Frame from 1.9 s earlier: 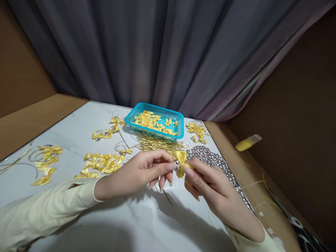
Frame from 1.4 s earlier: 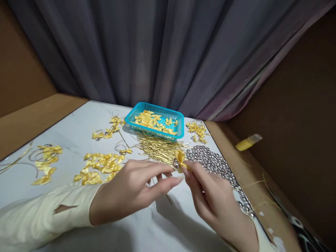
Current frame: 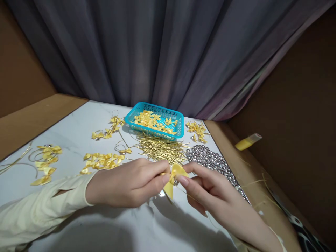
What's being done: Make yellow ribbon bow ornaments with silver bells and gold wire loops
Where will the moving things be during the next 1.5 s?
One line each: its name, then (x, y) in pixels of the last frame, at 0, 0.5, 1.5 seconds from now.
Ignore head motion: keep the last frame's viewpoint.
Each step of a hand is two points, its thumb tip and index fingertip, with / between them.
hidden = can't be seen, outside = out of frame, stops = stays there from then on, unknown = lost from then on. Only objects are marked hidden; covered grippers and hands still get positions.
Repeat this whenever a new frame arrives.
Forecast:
yellow ribbon bow with silver bell: (174, 178) (175, 167) (177, 170)
left hand: (186, 174)/(174, 186) (187, 162)/(177, 185) (185, 169)/(180, 184)
right hand: (195, 177)/(194, 183) (200, 167)/(198, 182) (188, 187)/(195, 185)

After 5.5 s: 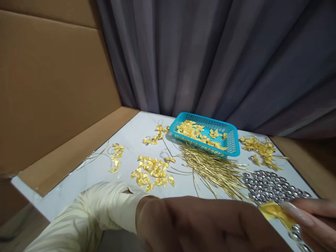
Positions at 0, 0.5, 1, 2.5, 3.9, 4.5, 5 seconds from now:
yellow ribbon bow with silver bell: hidden hidden (254, 207) (238, 193) (256, 228) (251, 224) (248, 219)

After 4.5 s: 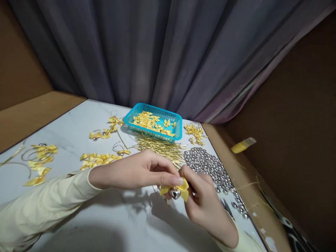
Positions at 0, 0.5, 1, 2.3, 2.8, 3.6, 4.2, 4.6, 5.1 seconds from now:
yellow ribbon bow with silver bell: (175, 189) (173, 186) (176, 195) (171, 175) (167, 173) (172, 170) (173, 176) (172, 173) (174, 160)
left hand: (198, 181)/(195, 190) (197, 180)/(195, 186) (201, 187)/(194, 195) (192, 165)/(193, 161) (192, 161)/(187, 165) (191, 160)/(192, 166) (194, 165)/(187, 172) (190, 163)/(184, 170) (199, 163)/(201, 176)
right hand: (199, 184)/(201, 194) (191, 181)/(186, 196) (189, 181)/(189, 199) (187, 180)/(195, 190) (187, 180)/(185, 185) (188, 175)/(191, 180) (186, 179)/(198, 188) (185, 177)/(197, 186) (193, 171)/(196, 181)

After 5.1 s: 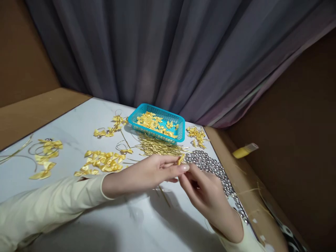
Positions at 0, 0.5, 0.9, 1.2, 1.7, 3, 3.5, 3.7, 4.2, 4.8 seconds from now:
yellow ribbon bow with silver bell: (181, 162) (175, 168) (151, 169) (142, 171) (147, 185) (146, 180) stops
gold wire strand: hidden hidden hidden hidden (161, 162) (162, 154) (167, 151) (168, 155) (163, 178) (164, 189)
left hand: (205, 166)/(206, 179) (203, 163)/(194, 168) (172, 165)/(167, 171) (162, 166)/(158, 172) (164, 182)/(164, 186) (176, 149)/(181, 147) (179, 151)/(181, 147) (181, 154)/(182, 152) (178, 162)/(174, 177) (175, 185)/(178, 190)
right hand: (198, 173)/(201, 183) (211, 187)/(209, 189) (178, 213)/(167, 211) (183, 184)/(180, 190) (180, 160)/(180, 162) (180, 161)/(174, 155) (192, 148)/(190, 150) (190, 151)/(191, 154) (189, 166)/(183, 174) (182, 192)/(185, 181)

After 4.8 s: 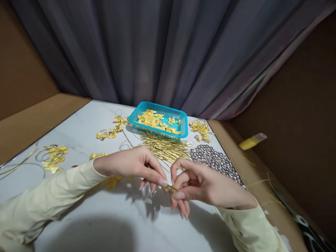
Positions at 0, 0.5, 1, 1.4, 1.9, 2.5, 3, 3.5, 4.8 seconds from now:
gold wire strand: (170, 190) (172, 202) (172, 194) (172, 193) (173, 193) (171, 177) (169, 174) (171, 178) (170, 179)
left hand: (181, 185)/(185, 190) (182, 197)/(188, 199) (186, 190)/(184, 197) (185, 189)/(187, 196) (187, 193)/(187, 204) (185, 167)/(190, 176) (188, 156)/(188, 173) (184, 169)/(189, 167) (182, 175)/(184, 177)
right hand: (189, 192)/(191, 180) (190, 202)/(194, 185) (192, 203)/(189, 180) (191, 196)/(194, 183) (190, 190)/(194, 180) (195, 173)/(192, 162) (197, 171)/(190, 166) (195, 174)/(187, 169) (196, 171)/(190, 175)

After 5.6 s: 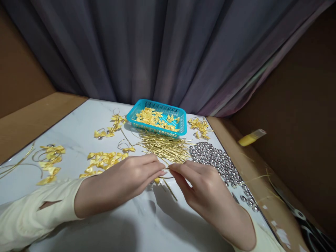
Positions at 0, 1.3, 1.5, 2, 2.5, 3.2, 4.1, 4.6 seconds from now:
yellow ribbon bow with silver bell: (156, 181) (156, 181) (156, 181) (156, 181) (156, 181) (156, 181) (178, 173) (186, 173)
gold wire strand: (167, 176) (167, 178) (166, 178) (167, 174) (167, 183) (160, 192) (171, 192) (176, 191)
left hand: (181, 172)/(182, 174) (179, 173)/(182, 175) (179, 171)/(182, 174) (171, 163)/(172, 165) (165, 174)/(166, 174) (170, 173)/(169, 176) (184, 167)/(171, 181) (184, 170)/(175, 181)
right hand: (192, 170)/(185, 174) (190, 170)/(184, 174) (190, 169)/(183, 172) (192, 163)/(185, 170) (187, 173)/(184, 180) (177, 185)/(175, 186) (191, 178)/(187, 185) (194, 178)/(193, 185)

